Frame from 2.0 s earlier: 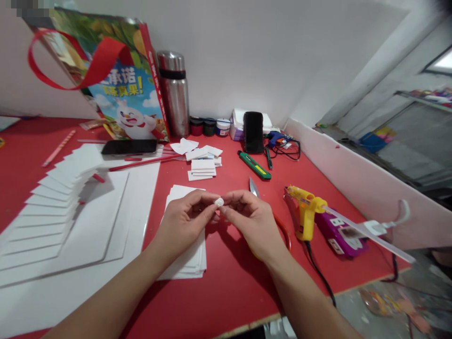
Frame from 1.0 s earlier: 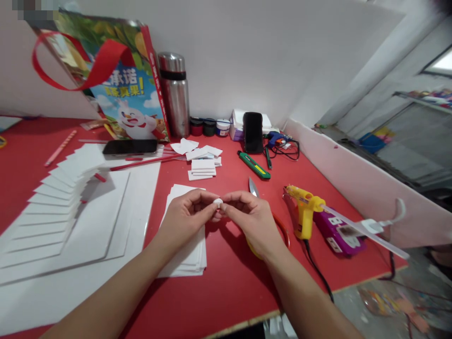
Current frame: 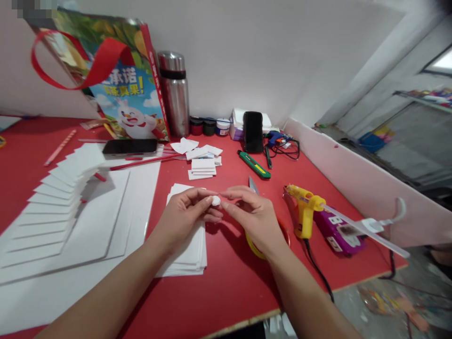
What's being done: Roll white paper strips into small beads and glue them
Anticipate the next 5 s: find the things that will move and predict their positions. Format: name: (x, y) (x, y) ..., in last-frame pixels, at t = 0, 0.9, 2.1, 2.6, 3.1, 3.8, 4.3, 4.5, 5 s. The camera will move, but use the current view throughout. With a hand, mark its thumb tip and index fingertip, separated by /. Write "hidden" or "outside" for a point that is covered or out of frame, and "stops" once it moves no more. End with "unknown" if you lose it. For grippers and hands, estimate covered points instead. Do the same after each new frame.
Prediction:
small white paper bead: (215, 201) (222, 207) (216, 197) (219, 200) (224, 202) (226, 201) (223, 206) (222, 206) (221, 213)
scissors with yellow and red handles: (259, 207) (259, 207) (262, 221) (248, 240) (246, 239) (247, 243) (267, 238) (259, 243) (253, 249)
left hand: (198, 197)/(197, 195) (200, 202)/(200, 204) (189, 201)/(189, 191) (195, 205)/(195, 195) (199, 206)/(198, 204) (202, 209)/(200, 207) (200, 209)/(199, 198) (197, 207)/(198, 198) (197, 212)/(198, 207)
right hand: (205, 202)/(203, 196) (201, 210)/(203, 206) (239, 238)/(239, 209) (218, 255)/(231, 221) (217, 249)/(226, 222) (225, 249)/(227, 229) (233, 243)/(244, 226) (223, 257)/(237, 224) (216, 267)/(231, 228)

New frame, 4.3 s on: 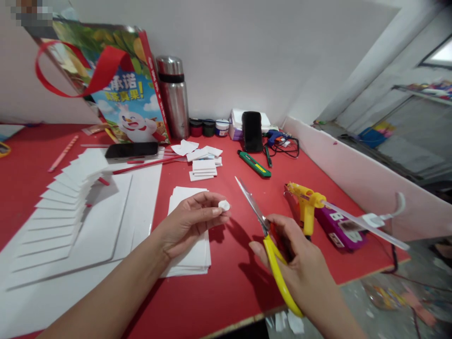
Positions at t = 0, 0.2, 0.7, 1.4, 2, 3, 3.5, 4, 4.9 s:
small white paper bead: (224, 205) (223, 205) (223, 212) (222, 211) (223, 212) (221, 206) (194, 186) (180, 179) (175, 214)
scissors with yellow and red handles: (268, 235) (261, 240) (254, 246) (254, 246) (264, 240) (256, 212) stops
stack of white paper sheets: (189, 237) (189, 237) (189, 237) (189, 237) (189, 237) (189, 237) (189, 237) (189, 237) (189, 222)
left hand: (201, 209)/(201, 199) (199, 207)/(200, 198) (199, 212)/(200, 206) (200, 211)/(202, 208) (203, 211)/(205, 206) (197, 210)/(204, 190) (179, 188)/(175, 173) (165, 177)/(158, 168) (155, 212)/(143, 205)
right hand: (235, 241)/(245, 224) (225, 255)/(239, 223) (219, 265)/(233, 227) (225, 259)/(235, 230) (230, 245)/(241, 231) (237, 220)/(246, 215) (242, 241)/(225, 239) unknown

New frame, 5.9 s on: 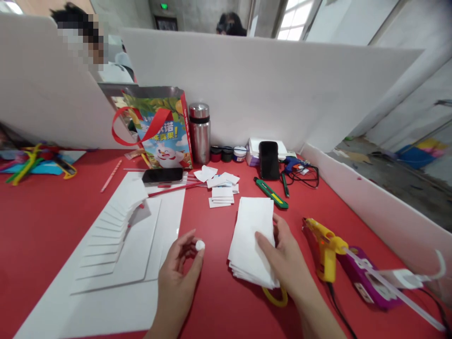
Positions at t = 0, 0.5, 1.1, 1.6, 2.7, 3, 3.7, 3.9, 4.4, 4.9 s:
small white paper bead: (200, 246) (206, 249) (198, 242) (197, 206) (192, 212) stops
stack of white paper sheets: (254, 240) (250, 246) (235, 237) (232, 238) (224, 246) (225, 238) (228, 246) stops
left hand: (181, 250)/(172, 233) (187, 255)/(180, 235) (175, 245)/(177, 232) (176, 208)/(176, 191) (172, 211)/(175, 208) (173, 209)/(175, 203) (188, 215)/(186, 222) (191, 217)/(187, 231) (180, 212)/(175, 194) (158, 203)/(156, 193)
right hand: (238, 229)/(245, 213) (235, 236)/(244, 217) (223, 235)/(231, 212) (220, 236)/(228, 211) (212, 242)/(217, 213) (218, 236)/(219, 215) (221, 217)/(220, 224) (225, 212)/(226, 227) (206, 259)/(206, 248) (208, 260)/(208, 250)

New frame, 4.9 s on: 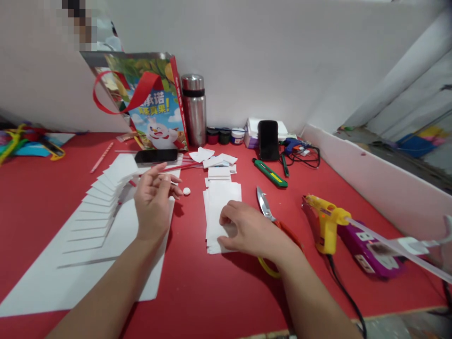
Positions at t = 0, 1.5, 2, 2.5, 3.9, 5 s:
left hand: (149, 175)/(147, 165) (162, 180)/(164, 172) (167, 184)/(167, 175) (173, 187)/(174, 177) (180, 188)/(171, 163) (180, 190)/(184, 196)

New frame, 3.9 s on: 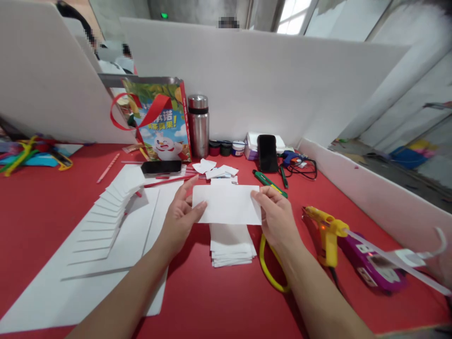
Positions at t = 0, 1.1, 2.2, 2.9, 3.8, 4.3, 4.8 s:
single white paper strip: (226, 204) (233, 203) (230, 210) (228, 215) (229, 212) (231, 223) (235, 221)
left hand: (185, 200)/(176, 175) (185, 201)/(188, 207) (182, 201)/(187, 193) (177, 203)/(184, 204) (186, 202)/(189, 203) stops
right hand: (232, 188)/(239, 193) (232, 197)/(227, 194) (230, 203)/(230, 207) (236, 198)/(233, 200) (225, 205)/(227, 204) (221, 207)/(222, 206) (225, 206)/(219, 201)

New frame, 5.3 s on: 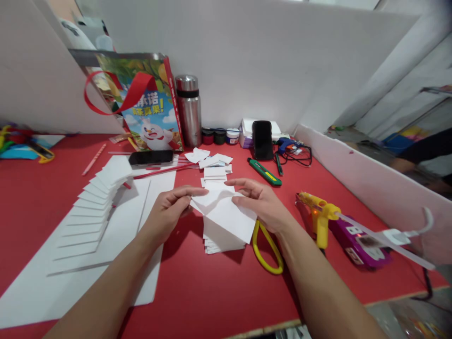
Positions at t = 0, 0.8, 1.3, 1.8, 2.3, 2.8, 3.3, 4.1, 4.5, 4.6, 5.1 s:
single white paper strip: (226, 209) (231, 213) (230, 216) (231, 213) (231, 216) (228, 205) (229, 202) (230, 211) (203, 201) (202, 203) (213, 206)
left hand: (173, 195)/(183, 191) (179, 194)/(186, 195) (194, 206)/(188, 205) (192, 203)/(194, 201) (185, 202)/(192, 199) (190, 201)/(195, 195) (186, 197)/(192, 189) (189, 204)/(193, 203) (191, 203)/(188, 200) (193, 203)/(189, 203) (190, 205)/(194, 212)
right hand: (212, 197)/(207, 184) (217, 193)/(212, 193) (215, 202)/(208, 199) (208, 202)/(204, 198) (217, 203)/(207, 203) (206, 205)/(206, 195) (210, 200)/(204, 192) (213, 190)/(201, 181) (184, 201)/(185, 203) (189, 202)/(192, 210) (198, 203)/(200, 212)

